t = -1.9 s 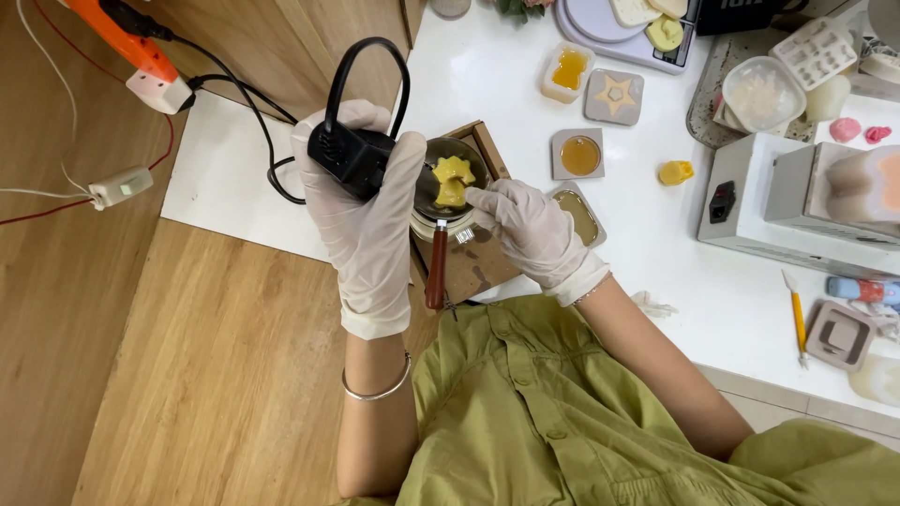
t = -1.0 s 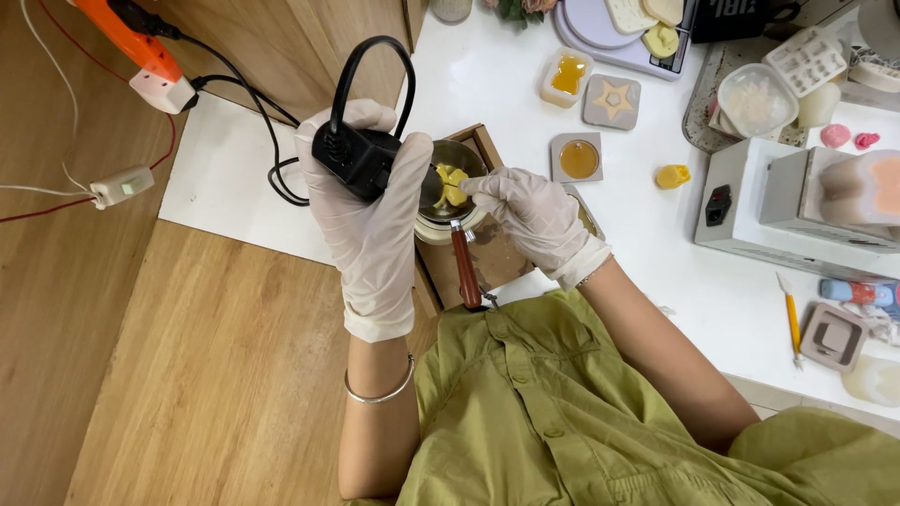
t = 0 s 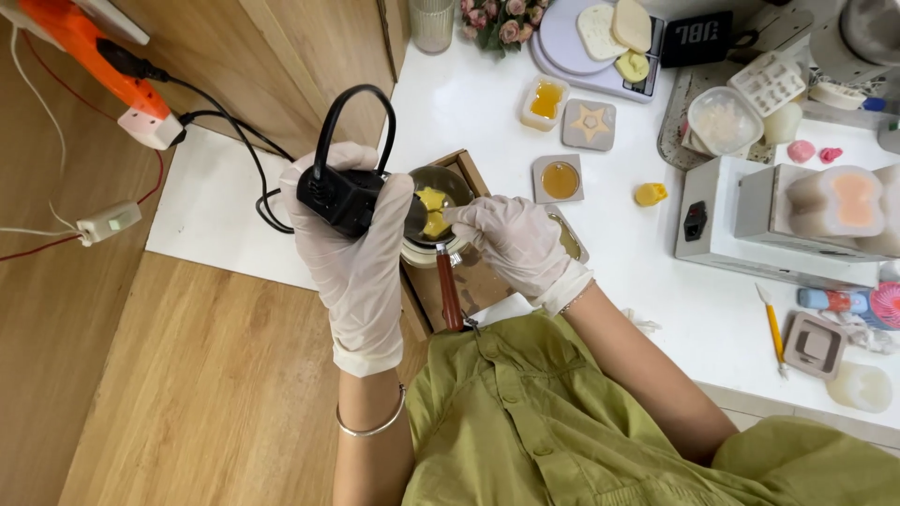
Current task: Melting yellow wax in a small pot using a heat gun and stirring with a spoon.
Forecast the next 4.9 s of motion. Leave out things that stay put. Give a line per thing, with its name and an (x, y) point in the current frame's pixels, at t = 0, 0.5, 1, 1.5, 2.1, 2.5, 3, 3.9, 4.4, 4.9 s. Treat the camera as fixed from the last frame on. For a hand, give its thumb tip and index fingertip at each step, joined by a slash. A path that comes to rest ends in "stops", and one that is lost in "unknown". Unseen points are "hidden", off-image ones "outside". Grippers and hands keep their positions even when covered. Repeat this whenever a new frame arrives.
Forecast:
thin metal spoon: (439, 211) (442, 205) (438, 205) (446, 213) (442, 203) (449, 196) (449, 196) (454, 202) stops
right hand: (455, 230)/(451, 217) (479, 223)/(455, 203) (464, 219)/(451, 203) (465, 229)/(462, 217) (462, 216)/(459, 207) (466, 206)/(471, 203) (472, 206)/(466, 199) (474, 209)/(486, 211) stops

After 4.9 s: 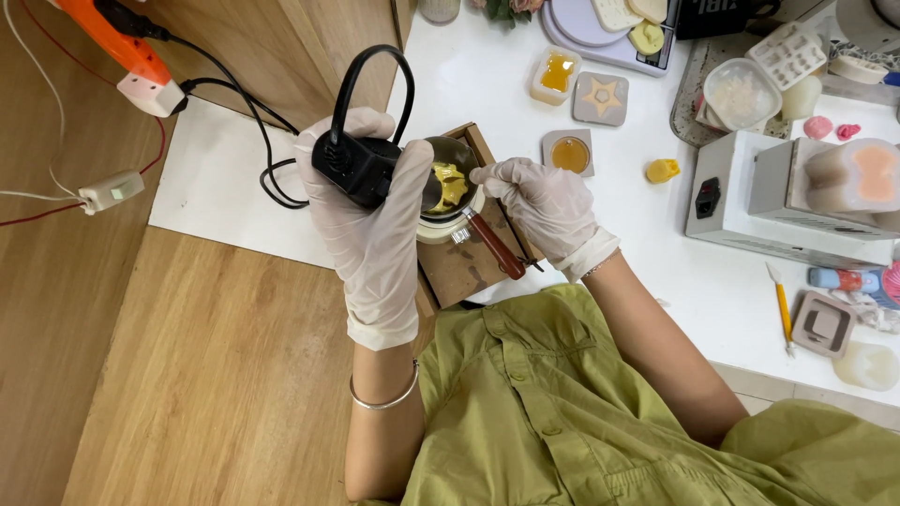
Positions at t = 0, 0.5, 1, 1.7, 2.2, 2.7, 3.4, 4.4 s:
black heat gun: (361, 169) (360, 168) (342, 148) (364, 157) (354, 160) (360, 163) (350, 165) (335, 181)
thin metal spoon: (465, 179) (477, 171) (462, 179) (467, 185) (447, 195) (455, 190) (452, 186) (451, 198)
yellow wax pieces: (449, 186) (451, 189) (438, 187) (437, 197) (431, 201) (434, 202) (434, 198) (437, 195)
left hand: (433, 148)/(378, 135) (429, 149)/(375, 133) (412, 122)/(359, 117) (425, 139)/(373, 114) (417, 143)/(363, 118) (424, 145)/(373, 122) (415, 149)/(360, 123) (399, 156)/(342, 137)
right hand: (486, 182)/(494, 189) (497, 182)/(492, 175) (484, 196)/(473, 185) (498, 204)/(484, 181) (484, 215)/(459, 187) (488, 204)/(470, 191) (488, 203)/(459, 187) (494, 210)/(489, 204)

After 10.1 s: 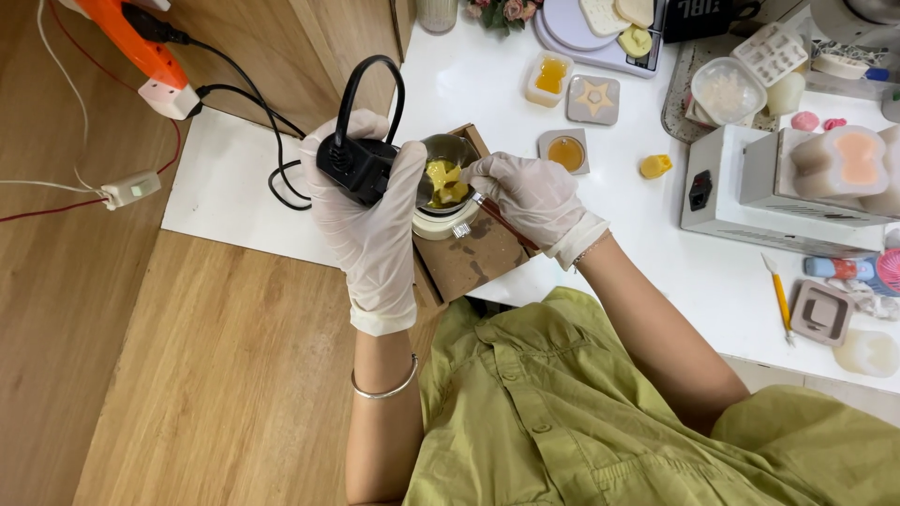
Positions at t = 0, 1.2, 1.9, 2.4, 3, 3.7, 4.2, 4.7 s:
thin metal spoon: (457, 176) (458, 172) (476, 170) (459, 187) (455, 187) (449, 178) (454, 172) (466, 168)
left hand: (421, 148)/(369, 131) (427, 154)/(373, 134) (422, 148)/(371, 132) (424, 149)/(375, 137) (424, 147)/(368, 130) (418, 147)/(366, 133) (413, 149)/(360, 137) (410, 152)/(352, 137)
right hand: (473, 184)/(471, 179) (479, 174)/(481, 171) (504, 176)/(495, 173) (483, 205)/(475, 196) (483, 200)/(468, 187) (469, 194)/(463, 183) (475, 180)/(472, 174) (488, 182)/(481, 174)

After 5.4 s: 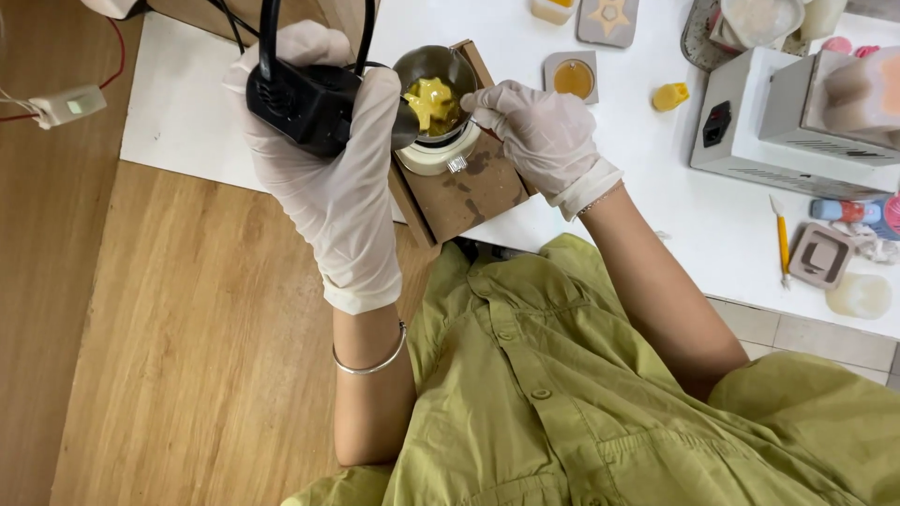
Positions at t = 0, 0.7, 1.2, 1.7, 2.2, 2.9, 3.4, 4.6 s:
black heat gun: (321, 110) (314, 99) (311, 104) (345, 93) (331, 99) (332, 100) (335, 99) (334, 107)
thin metal spoon: (456, 105) (452, 100) (465, 84) (460, 90) (459, 80) (459, 86) (475, 86) (467, 100)
yellow wax pieces: (432, 104) (431, 96) (431, 97) (448, 90) (447, 97) (442, 98) stops
left hand: (325, 79)/(277, 62) (391, 65)/(322, 52) (361, 66)/(292, 39) (376, 65)/(317, 48) (370, 58)/(290, 33) (395, 65)/(315, 50) (281, 77)/(277, 81) (243, 87)/(258, 107)
right hand: (474, 118)/(475, 111) (475, 105)/(475, 97) (490, 90)/(498, 101) (476, 105)/(475, 99) (477, 96)/(476, 89) (484, 94)/(486, 90) (500, 89)/(490, 96) (494, 100)/(488, 101)

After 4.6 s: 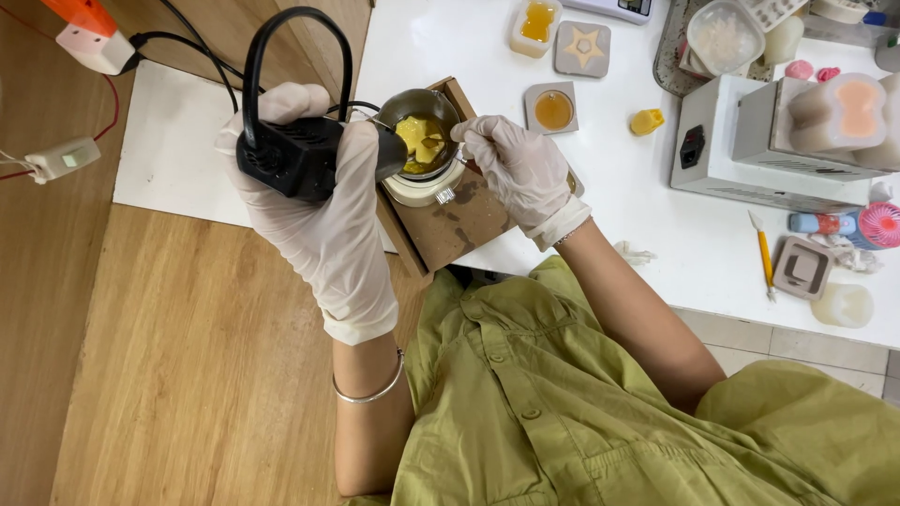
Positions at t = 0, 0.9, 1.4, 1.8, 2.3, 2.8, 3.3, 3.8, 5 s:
black heat gun: (312, 156) (310, 152) (308, 153) (308, 155) (326, 152) (341, 143) (328, 155) (323, 149) (322, 161)
thin metal spoon: (443, 138) (448, 132) (454, 120) (456, 127) (441, 154) (452, 156) (462, 140) (444, 134) (450, 126)
yellow wax pieces: (419, 141) (420, 136) (421, 134) (419, 135) (427, 130) (442, 121) (424, 129) (427, 130) (427, 145)
left hand: (227, 142)/(241, 159) (314, 132)/(271, 117) (281, 140)/(249, 134) (220, 142)/(232, 156) (361, 129)/(295, 110) (361, 123)/(311, 109) (353, 130)/(301, 109) (360, 125)/(296, 112) (336, 134)/(286, 122)
right hand: (468, 137)/(464, 139) (475, 133)/(471, 139) (485, 142)/(466, 117) (481, 136)/(472, 125) (462, 165)/(462, 156) (465, 181)/(467, 171) (487, 174)/(486, 162) (463, 147)/(468, 144) (474, 128)/(463, 128)

